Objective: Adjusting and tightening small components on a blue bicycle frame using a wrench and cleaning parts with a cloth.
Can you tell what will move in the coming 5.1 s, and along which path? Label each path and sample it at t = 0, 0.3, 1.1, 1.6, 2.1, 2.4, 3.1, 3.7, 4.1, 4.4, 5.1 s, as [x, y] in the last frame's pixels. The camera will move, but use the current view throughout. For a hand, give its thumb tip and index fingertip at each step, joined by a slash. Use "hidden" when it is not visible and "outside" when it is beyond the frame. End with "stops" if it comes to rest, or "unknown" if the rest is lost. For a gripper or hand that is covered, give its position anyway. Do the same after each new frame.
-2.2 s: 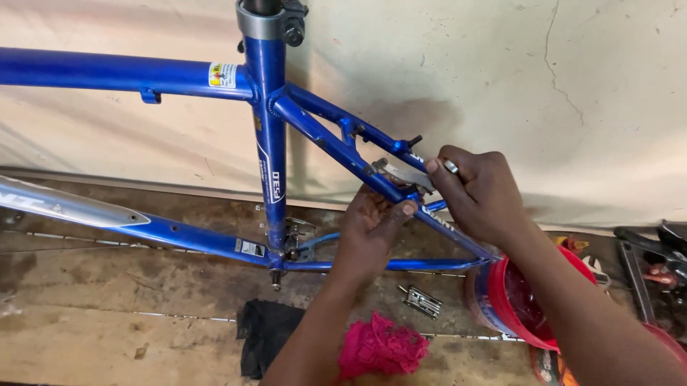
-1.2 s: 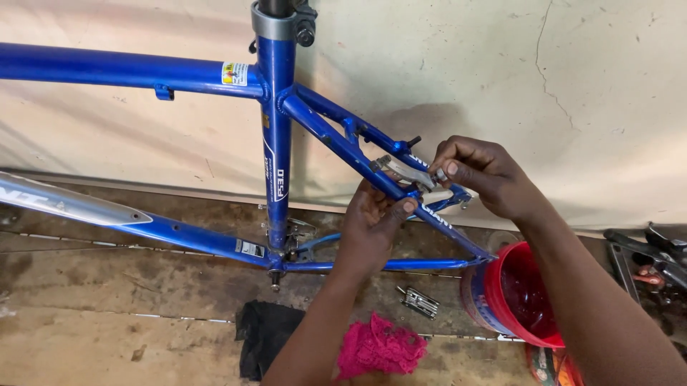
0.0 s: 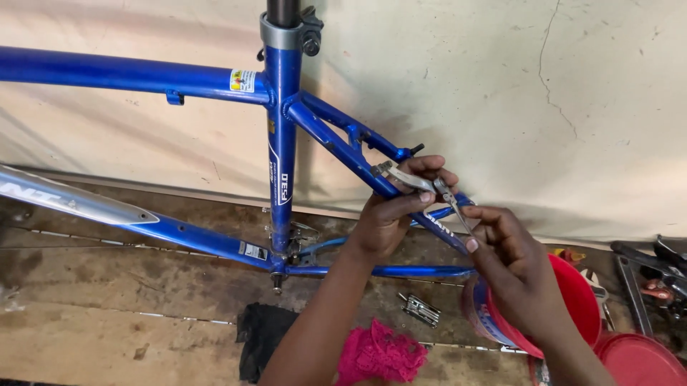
small silver wrench: [459, 213] [463, 213] [462, 216] [433, 218] [453, 227] [437, 220] [454, 216] [456, 215] [456, 216] [456, 215] [456, 220]
left hand: [431, 197]/[442, 164] [428, 206]/[434, 165] [423, 215]/[437, 170] stops
right hand: [469, 240]/[461, 214] [481, 238]/[473, 222] [484, 238]/[481, 233] [409, 252]/[408, 243] [439, 261]/[446, 262] [403, 246]/[414, 250] [454, 228]/[451, 206] [458, 225]/[453, 202] [462, 227]/[455, 208] [463, 226]/[458, 206] [465, 232]/[463, 225]

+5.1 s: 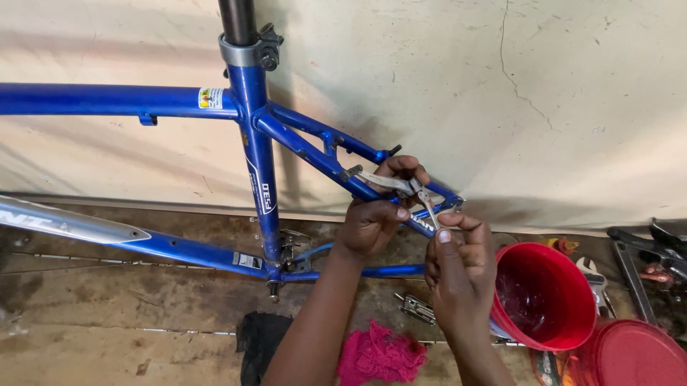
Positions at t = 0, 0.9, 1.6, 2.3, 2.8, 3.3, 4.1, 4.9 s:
small silver wrench: [435, 220] [436, 211] [439, 211] [414, 217] [436, 224] [439, 228] [426, 226] [430, 223]
left hand: [404, 214]/[415, 165] [417, 220]/[413, 213] [402, 201]/[427, 173] [400, 185]/[425, 177] [394, 209]/[422, 179] [394, 201]/[421, 179] [406, 223]/[411, 198] [414, 192]/[425, 183]
right hand: [444, 231]/[442, 224] [447, 228]/[442, 217] [452, 227]/[444, 219] [380, 249]/[378, 238] [424, 252]/[416, 245] [434, 257]/[432, 254] [411, 254]/[418, 252] [418, 247]/[409, 237]

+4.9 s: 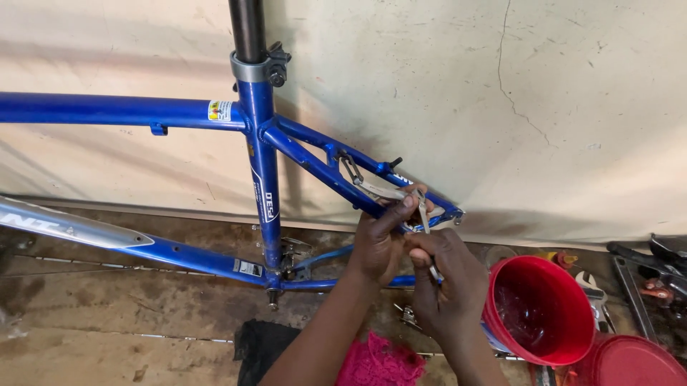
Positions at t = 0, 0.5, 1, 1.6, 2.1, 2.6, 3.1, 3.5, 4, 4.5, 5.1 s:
small silver wrench: [426, 227] [407, 217] [418, 223] [416, 215] [416, 223] [412, 219] [381, 162] [390, 163] [392, 129] [395, 119] [405, 177]
left hand: [412, 198]/[423, 190] [406, 209]/[422, 180] [415, 212]/[419, 183] [412, 208]/[419, 205] [415, 215]/[410, 195] [405, 235]/[413, 201] [417, 229]/[417, 209] [421, 218]/[417, 210] [413, 206]/[406, 211] [423, 221]/[415, 207] [412, 209]/[410, 210]
right hand: [415, 250]/[407, 241] [389, 219]/[391, 215] [407, 240]/[401, 232] [410, 224]/[408, 221] [413, 239]/[403, 221] [400, 236]/[397, 228] [385, 172]/[388, 177] [377, 172]/[398, 178] [379, 146]/[398, 155] [382, 132]/[403, 152] [385, 179]/[403, 190]

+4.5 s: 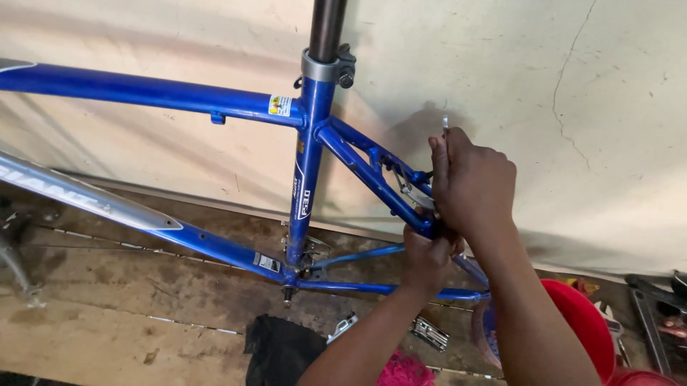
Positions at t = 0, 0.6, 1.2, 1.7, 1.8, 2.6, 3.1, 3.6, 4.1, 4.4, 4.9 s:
small silver wrench: [445, 129] [453, 187] [496, 224] [499, 224] [502, 223] [503, 230] [504, 235] [503, 229] [502, 230] [502, 230] [500, 235]
left hand: [459, 233]/[453, 218] [447, 220]/[445, 220] [464, 217]/[459, 200] [460, 223]/[469, 192] [460, 225]/[469, 198] [460, 230]/[469, 197] [460, 227]/[470, 192] [461, 231]/[469, 191] [461, 233]/[468, 195] [459, 231]/[466, 190] [460, 231]/[464, 191]
right hand: [432, 141]/[448, 162] [435, 187]/[448, 199] [500, 228]/[484, 220] [509, 229]/[483, 223] [511, 229]/[485, 220] [512, 239]/[484, 230] [511, 248]/[490, 234] [520, 239]/[489, 231] [522, 240]/[491, 229] [520, 237]/[489, 226] [518, 243]/[485, 231]

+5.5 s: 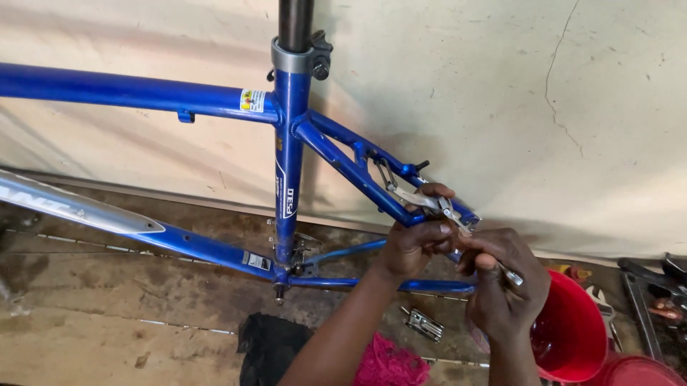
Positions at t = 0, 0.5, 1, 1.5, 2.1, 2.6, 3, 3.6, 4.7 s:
small silver wrench: [476, 240] [471, 230] [472, 228] [494, 227] [487, 229] [486, 232] [488, 232] [472, 204] [486, 216]
right hand: [481, 261]/[466, 244] [478, 242]/[459, 245] [474, 229]/[457, 240] [501, 227]/[482, 225] [517, 249]/[489, 240] [519, 249]/[491, 243] [519, 250]/[490, 243] [460, 195]/[444, 198] [500, 220]/[484, 256]

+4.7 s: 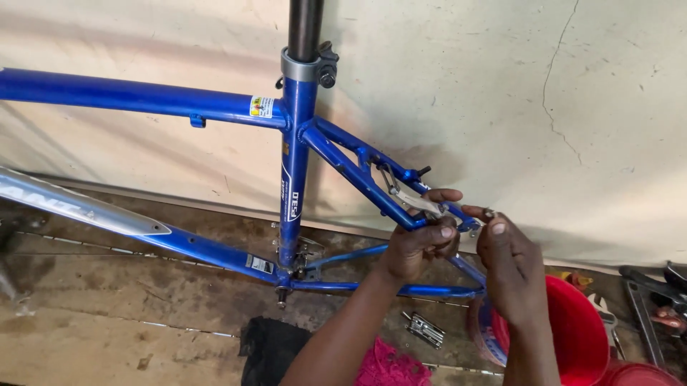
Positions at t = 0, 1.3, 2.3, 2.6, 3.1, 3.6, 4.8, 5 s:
small silver wrench: [484, 218] [466, 212] [463, 246] [421, 227] [479, 176] [459, 218] [467, 244] [437, 210]
left hand: [452, 231]/[461, 198] [451, 232]/[452, 174] [453, 233]/[460, 207] [450, 232]/[460, 203] [451, 232]/[451, 207] [455, 231]/[452, 200] [451, 233]/[455, 203] [442, 221]/[452, 205]
right hand: [497, 222]/[483, 257] [453, 195]/[444, 210] [466, 282]/[464, 249] [409, 252]/[395, 224] [491, 140]/[502, 167] [470, 208]/[464, 238] [471, 274]/[461, 253] [423, 229]/[405, 217]

